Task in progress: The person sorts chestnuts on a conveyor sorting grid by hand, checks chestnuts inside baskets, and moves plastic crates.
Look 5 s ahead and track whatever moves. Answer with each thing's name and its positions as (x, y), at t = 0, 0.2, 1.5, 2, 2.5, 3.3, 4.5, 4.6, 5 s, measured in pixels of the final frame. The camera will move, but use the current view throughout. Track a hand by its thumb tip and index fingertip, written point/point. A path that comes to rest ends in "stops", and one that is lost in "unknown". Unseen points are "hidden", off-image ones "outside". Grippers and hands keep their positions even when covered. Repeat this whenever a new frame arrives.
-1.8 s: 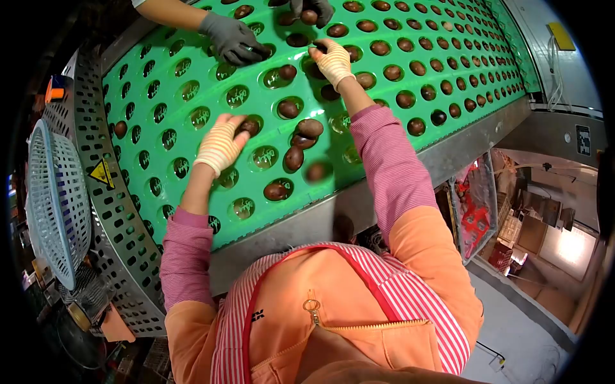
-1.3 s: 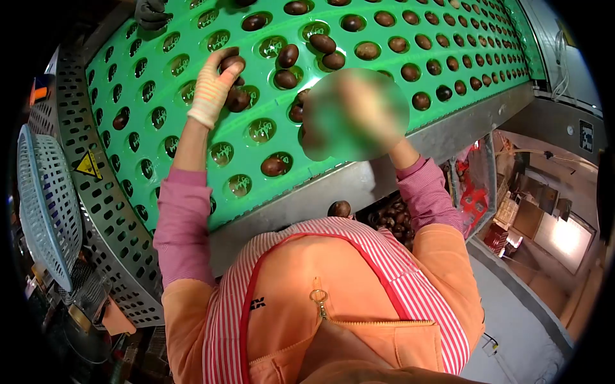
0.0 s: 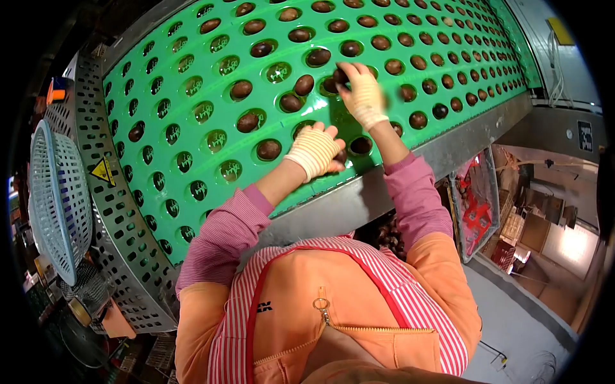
brown chestnut: (342, 75) (284, 66) (272, 74) (272, 74) (272, 74) (272, 74) hidden hidden hidden
brown chestnut: (340, 156) (340, 152) (243, 205) (244, 203) (243, 204) (243, 204) (243, 204) (243, 204) hidden
left hand: (338, 168)/(334, 150) (338, 179)/(338, 162) (245, 215)/(237, 198) (239, 209)/(229, 204) (235, 131)/(229, 116) (273, 92)/(271, 75) (429, 234)/(426, 222) (423, 220)/(415, 208) (407, 214)/(401, 199)
right hand: (339, 83)/(337, 62) (290, 73)/(282, 55) (323, 174)/(315, 162) (304, 107)/(287, 103) (323, 75)/(319, 54) (404, 216)/(411, 205) (431, 247)/(431, 244) (435, 238)/(431, 235) (416, 226)/(413, 226)

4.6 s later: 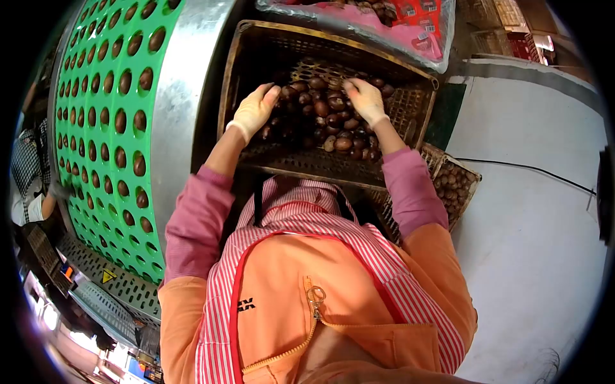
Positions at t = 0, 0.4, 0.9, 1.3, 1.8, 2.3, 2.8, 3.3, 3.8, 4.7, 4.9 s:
handful of brown chestnuts: hidden hidden (314, 107) (313, 109) (309, 105) (310, 102) (313, 106) (123, 197) (135, 262) hidden hidden
left hand: (277, 90)/(271, 84) (293, 90)/(280, 83) (297, 92)/(286, 85) (295, 86)/(287, 84) (306, 97)/(292, 81) (320, 115)/(306, 86) (315, 124)/(307, 85) (140, 209)/(111, 188) (142, 257)/(134, 258) (110, 250)/(105, 250) (107, 240)/(102, 243)
right hand: (346, 84)/(348, 82) (323, 89)/(332, 89) (322, 91)/(329, 101) (329, 91)/(318, 106) (322, 86)/(305, 94) (317, 82)/(300, 92) (294, 115)/(292, 93) (116, 178)/(122, 173) (130, 271)/(126, 258) (103, 208)/(96, 206) (97, 223)/(91, 219)

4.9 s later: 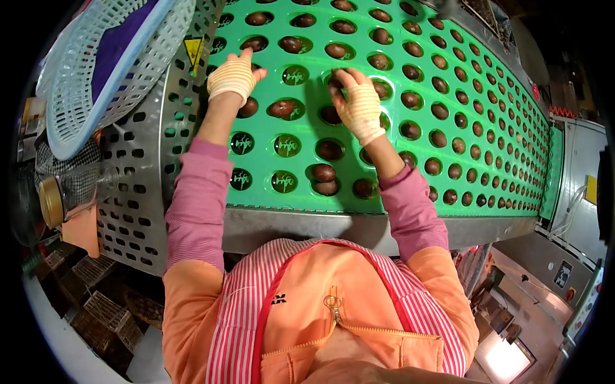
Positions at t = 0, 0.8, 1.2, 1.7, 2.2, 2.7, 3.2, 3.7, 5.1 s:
brown chestnut: (324, 173) (282, 143) (283, 147) (283, 147) hidden hidden hidden hidden hidden
brown chestnut: (254, 70) (215, 77) (265, 109) hidden hidden hidden hidden hidden hidden
left hand: (266, 73)/(252, 51) (238, 83)/(230, 74) (268, 119)/(267, 89) (244, 123)/(261, 104) (282, 134)/(267, 105) (344, 166)/(353, 144) (379, 221)/(383, 201) (404, 258)/(405, 243) (315, 180)/(308, 163)
right hand: (328, 91)/(335, 77) (285, 169)/(280, 150) (380, 205)/(388, 193) (376, 218)/(385, 209) (379, 218)/(389, 212) (415, 244)/(424, 241) (415, 274)/(421, 270) (417, 268)/(424, 266) (424, 235)/(446, 230)

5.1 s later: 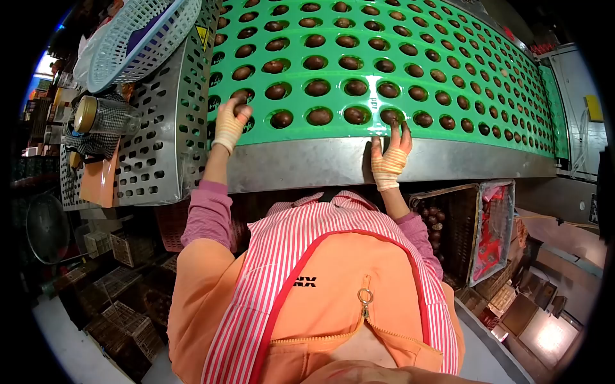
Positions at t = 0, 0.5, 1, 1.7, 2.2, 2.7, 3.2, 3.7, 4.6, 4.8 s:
brown chestnut: (240, 110) (242, 126) hidden hidden hidden hidden hidden hidden hidden hidden
left hand: (250, 109)/(245, 101) (281, 128)/(282, 114) (275, 71)/(269, 64) (383, 90)/(385, 67) (403, 127)/(407, 106) (404, 127)/(406, 106) (409, 131)/(411, 110) (440, 211)/(444, 200) (423, 198)/(421, 194) (420, 192)/(414, 191)
right hand: (377, 138)/(395, 120) (377, 137)/(392, 119) (378, 138)/(392, 120) (399, 142)/(417, 131) (421, 261)/(428, 270) (402, 241)/(410, 227) (406, 235)/(407, 225) (426, 261)/(424, 269) (426, 251)/(415, 242) (426, 245)/(413, 235)

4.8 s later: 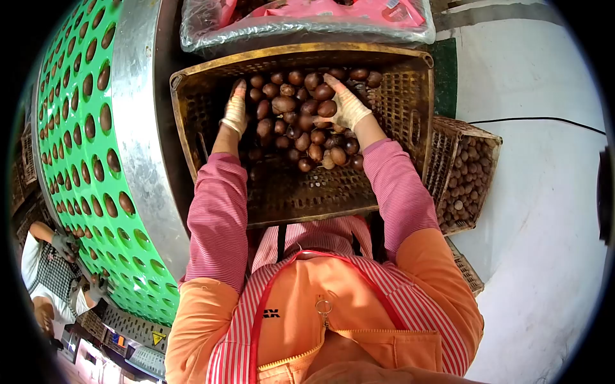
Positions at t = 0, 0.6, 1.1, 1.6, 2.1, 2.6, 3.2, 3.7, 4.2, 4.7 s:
handful of brown chestnuts: (293, 101) (283, 104) (292, 101) (295, 100) (315, 129) (251, 133) (156, 265) hidden hidden hidden
brown chestnut: hidden hidden hidden hidden hidden hidden hidden (101, 199) (105, 200) (116, 211)
left hand: (240, 81)/(249, 80) (279, 95)/(267, 79) (296, 118)/(270, 76) (309, 119)/(279, 72) (326, 160)/(295, 106) (253, 215)/(188, 154) (161, 291)/(142, 284) (144, 279)/(139, 274) (125, 242)/(111, 237) (168, 272)/(153, 265)
right hand: (327, 73)/(315, 84) (291, 78)/(285, 85) (298, 72)/(283, 85) (303, 75)/(287, 88) (319, 107)/(295, 119) (222, 135)/(214, 141) (140, 301)/(141, 287) (100, 230)/(99, 206) (104, 226)/(97, 210) (135, 247)/(130, 230)

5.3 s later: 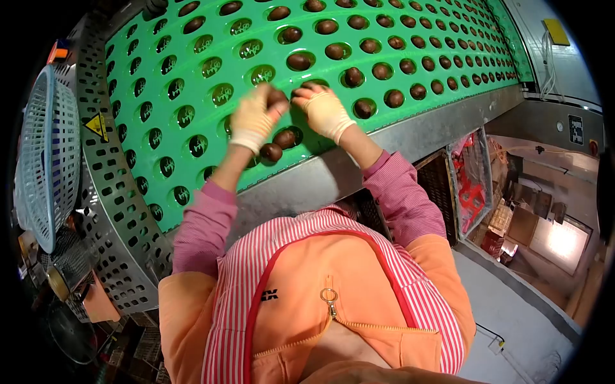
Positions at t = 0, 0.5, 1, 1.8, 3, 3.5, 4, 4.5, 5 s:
handful of brown chestnuts: hidden hidden hidden hidden (403, 214) (403, 214) (401, 217) (406, 211) (426, 213)
left hand: (290, 105)/(278, 93) (284, 153)/(279, 137) (252, 54)/(243, 36) (286, 113)/(290, 100) (416, 203)/(409, 199) (405, 203)/(398, 193) (405, 205)/(397, 196) (399, 213)/(399, 188) (419, 222)/(424, 194)
right hand: (305, 111)/(296, 102) (332, 90)/(334, 74) (335, 137)/(336, 121) (361, 162)/(366, 151) (418, 221)/(414, 225) (411, 219)/(399, 222) (414, 217)/(397, 215) (421, 208)/(403, 205) (433, 208)/(416, 202)

